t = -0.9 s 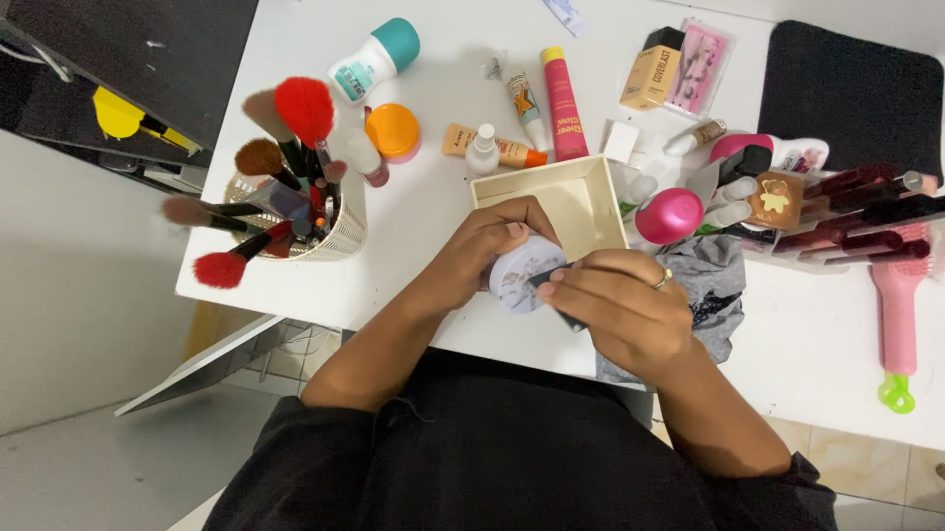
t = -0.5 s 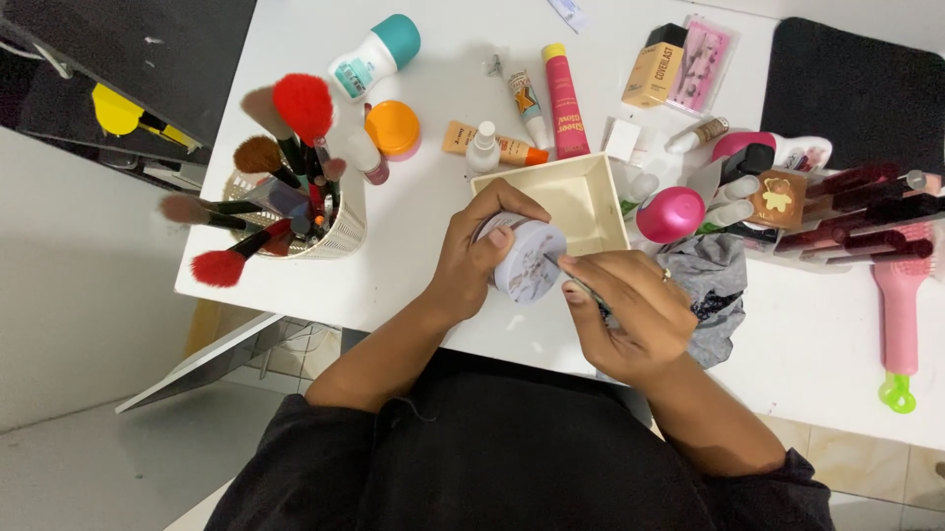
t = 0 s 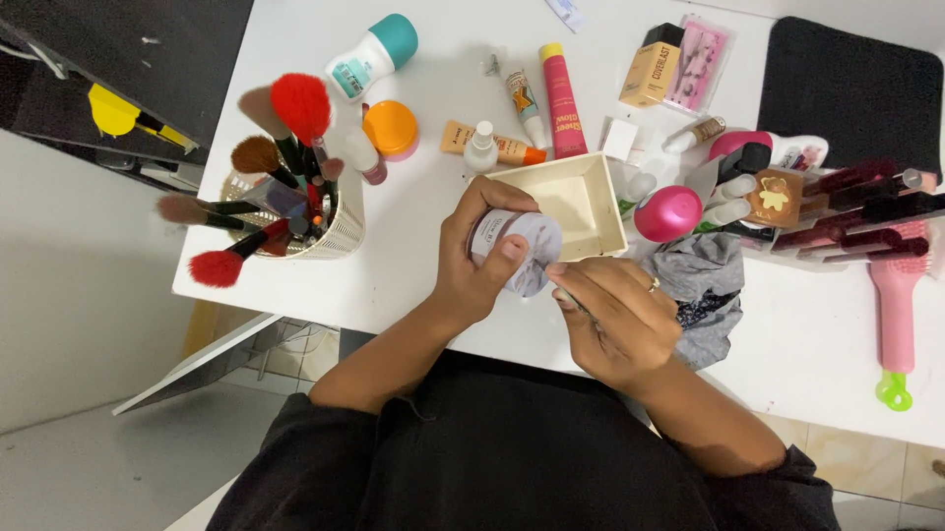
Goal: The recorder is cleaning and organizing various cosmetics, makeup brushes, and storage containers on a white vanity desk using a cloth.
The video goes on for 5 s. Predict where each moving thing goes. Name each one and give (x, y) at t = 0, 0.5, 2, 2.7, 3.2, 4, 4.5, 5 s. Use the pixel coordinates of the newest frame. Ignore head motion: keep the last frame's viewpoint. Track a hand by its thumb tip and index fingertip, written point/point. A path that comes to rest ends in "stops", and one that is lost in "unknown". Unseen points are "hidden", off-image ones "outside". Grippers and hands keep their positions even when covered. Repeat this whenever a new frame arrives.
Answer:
round lavender jar with floral lid: (520, 251) (519, 252) (510, 241) (518, 297) (476, 278) (426, 249) (422, 259) (393, 236)
small square mirrored compact: (571, 296) (594, 276) (615, 269) (622, 249) (614, 245) (487, 291) (543, 193) (505, 220)
left hand: (519, 240)/(524, 210) (515, 238)/(523, 208) (486, 240)/(504, 199) (523, 313)/(574, 244) (483, 288)/(516, 211) (436, 236)/(438, 175) (400, 225)/(473, 182) (361, 215)/(427, 157)
right hand: (558, 282)/(560, 265) (584, 274)/(584, 253) (621, 270)/(606, 247) (611, 246)/(607, 209) (604, 242)/(601, 209) (485, 292)/(467, 262) (533, 182)/(513, 170) (476, 207)/(490, 207)

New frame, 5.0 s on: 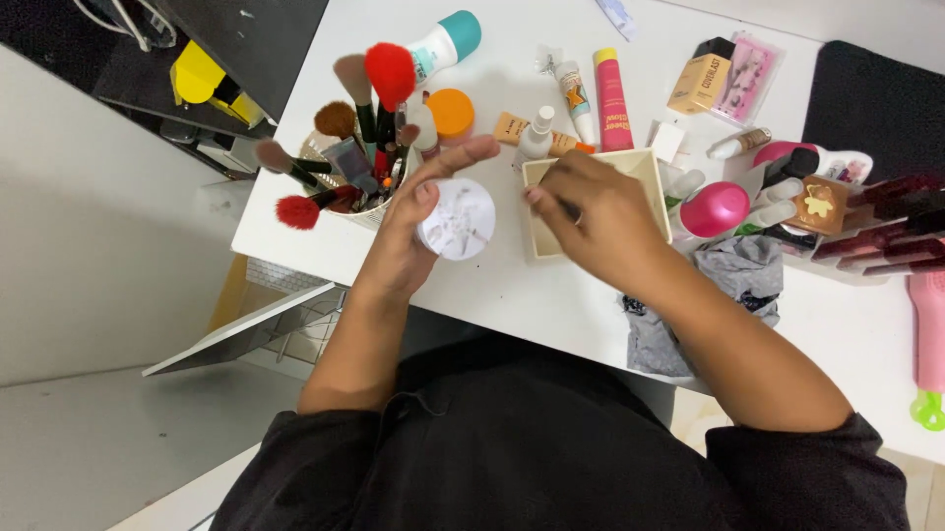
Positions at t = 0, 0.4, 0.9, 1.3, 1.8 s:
round lavender jar with floral lid: (453, 218) (455, 204) (484, 219) (501, 221) (549, 224)
small square mirrored compact: (563, 208) hidden hidden hidden (476, 204)
left hand: (434, 192)/(487, 150) (425, 181)/(471, 132) (411, 178)/(487, 174) (445, 187)/(500, 182) (525, 197)/(542, 177)
right hand: (529, 199)/(542, 200) (516, 213)/(500, 197) (451, 218)/(447, 188) (462, 187)/(462, 187) (604, 182)/(607, 165)

